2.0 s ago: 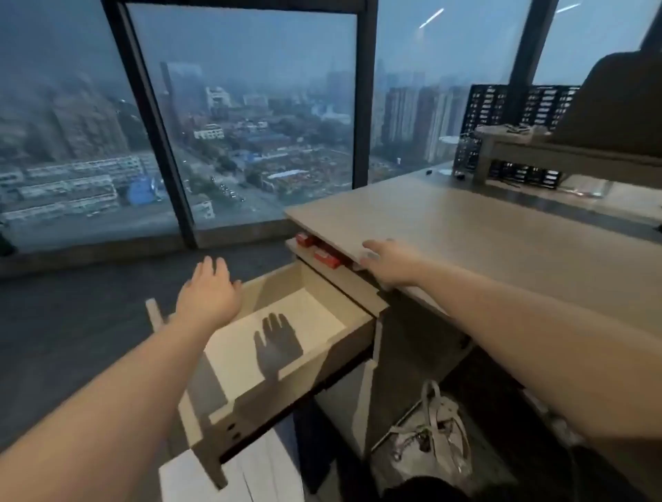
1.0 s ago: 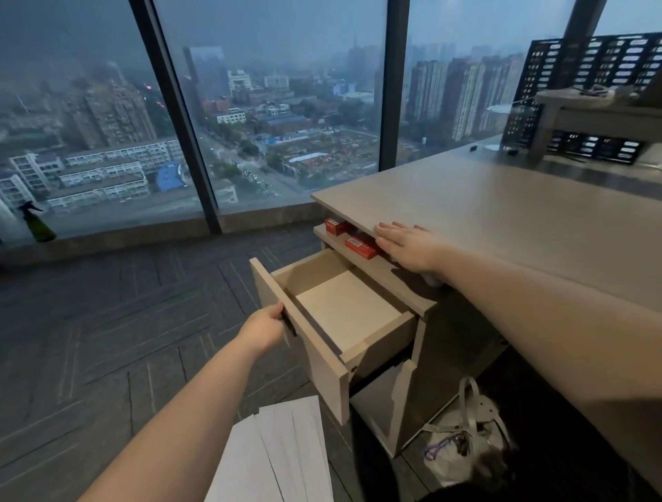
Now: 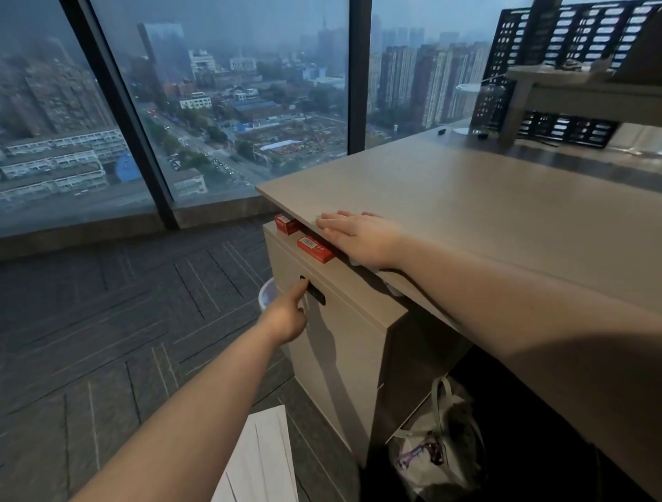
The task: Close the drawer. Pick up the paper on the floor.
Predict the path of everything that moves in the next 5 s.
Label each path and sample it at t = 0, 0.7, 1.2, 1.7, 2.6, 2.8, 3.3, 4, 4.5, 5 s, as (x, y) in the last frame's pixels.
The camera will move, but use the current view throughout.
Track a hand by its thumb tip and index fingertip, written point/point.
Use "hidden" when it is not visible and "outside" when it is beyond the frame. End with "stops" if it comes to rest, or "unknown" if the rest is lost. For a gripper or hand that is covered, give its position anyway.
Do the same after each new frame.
stack of white paper sheets: (259, 463) (259, 463) (259, 463) (259, 463) (259, 463) (259, 463) (226, 498) (243, 493) (237, 472) (192, 376)
left hand: (299, 307)/(305, 272) (296, 283)/(301, 285) (300, 284)/(301, 287) (273, 287)/(260, 282) (177, 462)/(164, 456) (187, 484)/(170, 475) outside (224, 495)/outside (220, 463)/(179, 474) (168, 393)/(159, 397)
right hand: (325, 228)/(314, 216) (323, 226)/(312, 213) (323, 229)/(312, 215) (309, 232)/(305, 216) (240, 424)/(252, 413) (247, 442)/(264, 425) (263, 468)/(282, 442) (260, 473)/(276, 467) (264, 450)/(255, 450) (227, 367)/(224, 364)

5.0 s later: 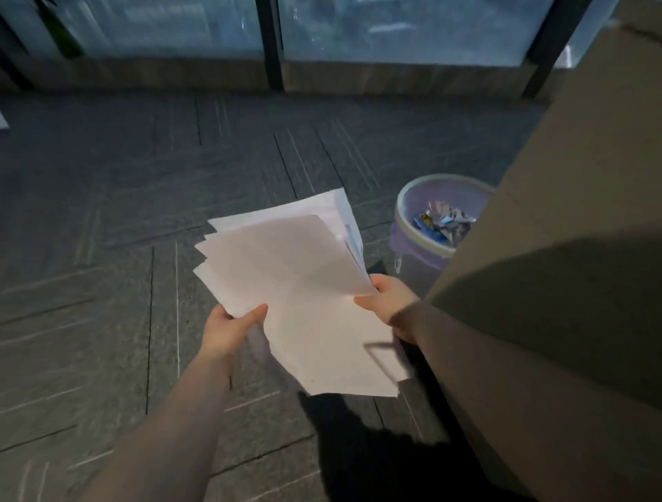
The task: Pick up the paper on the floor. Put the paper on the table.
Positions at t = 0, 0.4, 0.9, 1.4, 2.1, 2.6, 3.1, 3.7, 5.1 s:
left hand: (268, 308)/(253, 304) (192, 135)/(184, 128) unknown
right hand: (359, 302)/(351, 295) (366, 110)/(353, 88) unknown

